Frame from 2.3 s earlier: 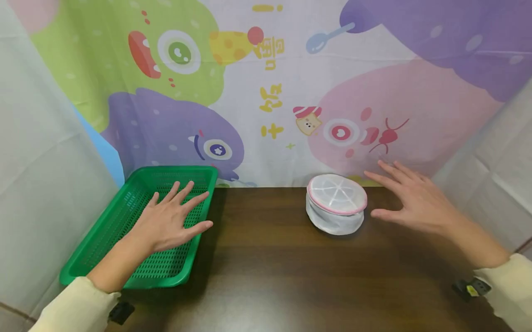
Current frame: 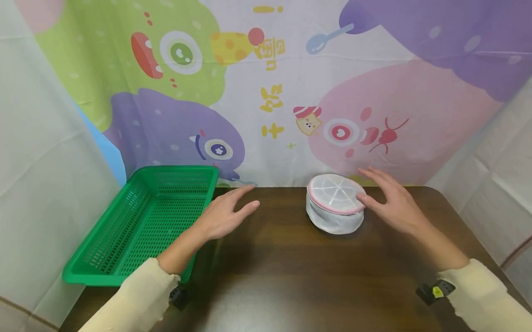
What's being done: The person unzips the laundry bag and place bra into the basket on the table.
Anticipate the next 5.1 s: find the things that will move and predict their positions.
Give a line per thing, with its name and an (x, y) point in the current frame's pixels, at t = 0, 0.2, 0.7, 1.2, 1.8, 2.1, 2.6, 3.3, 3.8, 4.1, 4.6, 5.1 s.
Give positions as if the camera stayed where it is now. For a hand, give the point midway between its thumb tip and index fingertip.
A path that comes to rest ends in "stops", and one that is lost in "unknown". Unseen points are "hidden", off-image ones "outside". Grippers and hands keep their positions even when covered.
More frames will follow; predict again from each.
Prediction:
left hand: (254, 192) (258, 192) (263, 192) (272, 193) unknown

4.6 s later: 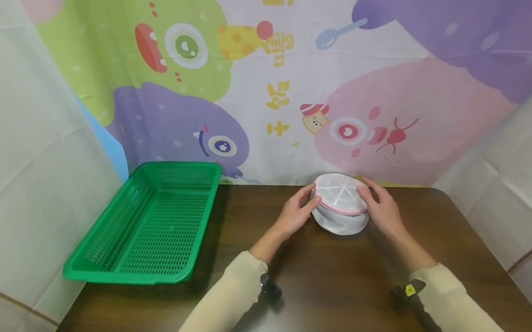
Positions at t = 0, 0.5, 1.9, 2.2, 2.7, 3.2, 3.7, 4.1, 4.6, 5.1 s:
white mesh laundry bag with pink zipper: (341, 202) (341, 203) (338, 205) (336, 206) (335, 207) (332, 210) (328, 212) (325, 214) (321, 218) (318, 222)
left hand: (313, 189) (315, 192) (313, 195) (312, 196) (310, 197) (307, 199) (304, 202) (300, 205) (296, 209) (293, 213)
right hand: (353, 181) (348, 190) (344, 194) (343, 195) (341, 197) (338, 199) (335, 201) (332, 203) (328, 207) (326, 210)

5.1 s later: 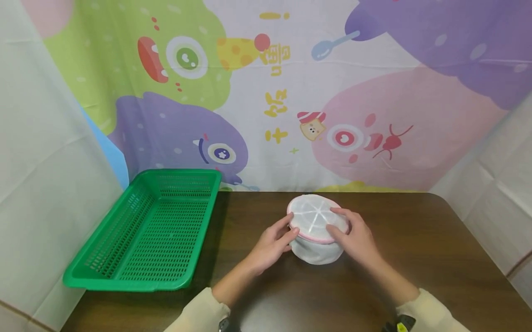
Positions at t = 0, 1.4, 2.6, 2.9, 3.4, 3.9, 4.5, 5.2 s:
left hand: (292, 219) (284, 209) (285, 214) (286, 216) (283, 212) (284, 216) stops
right hand: (324, 216) (322, 219) (320, 223) (319, 223) (320, 223) (316, 229) (320, 226) (317, 229)

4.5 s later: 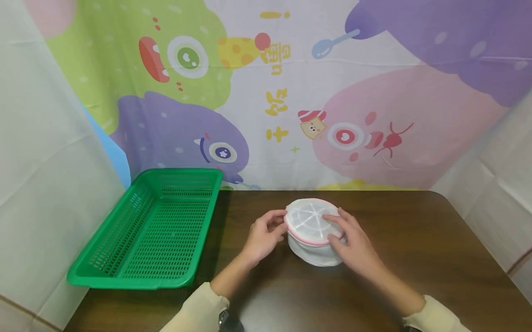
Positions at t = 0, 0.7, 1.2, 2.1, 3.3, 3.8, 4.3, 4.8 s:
right hand: (321, 224) (318, 227) (320, 225) (316, 229) (314, 230) (315, 230) (316, 228) (312, 236)

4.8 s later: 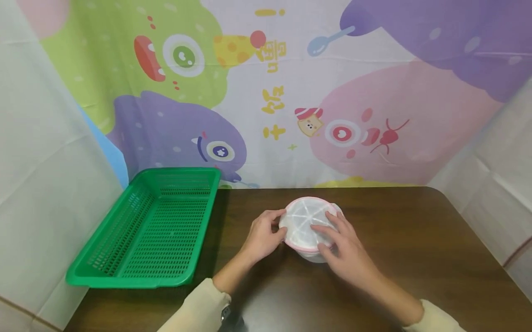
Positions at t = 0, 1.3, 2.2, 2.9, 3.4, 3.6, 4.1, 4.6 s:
left hand: (283, 215) (283, 214) (284, 225) (286, 220) (286, 223) (286, 224) (285, 228) (286, 219)

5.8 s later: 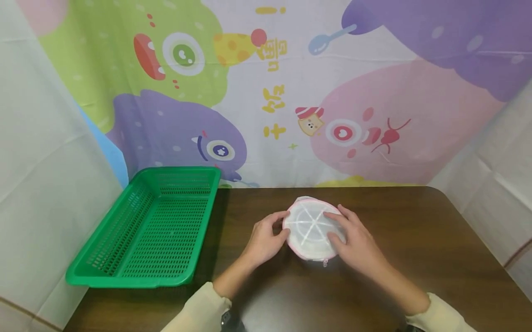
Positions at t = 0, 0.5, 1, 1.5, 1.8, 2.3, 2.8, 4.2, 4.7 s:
left hand: (285, 218) (282, 222) (282, 219) (283, 213) (283, 214) (282, 216) (278, 218) (292, 233) (298, 243)
right hand: (322, 221) (317, 223) (322, 214) (322, 209) (323, 211) (319, 212) (316, 212) (315, 224) (316, 232)

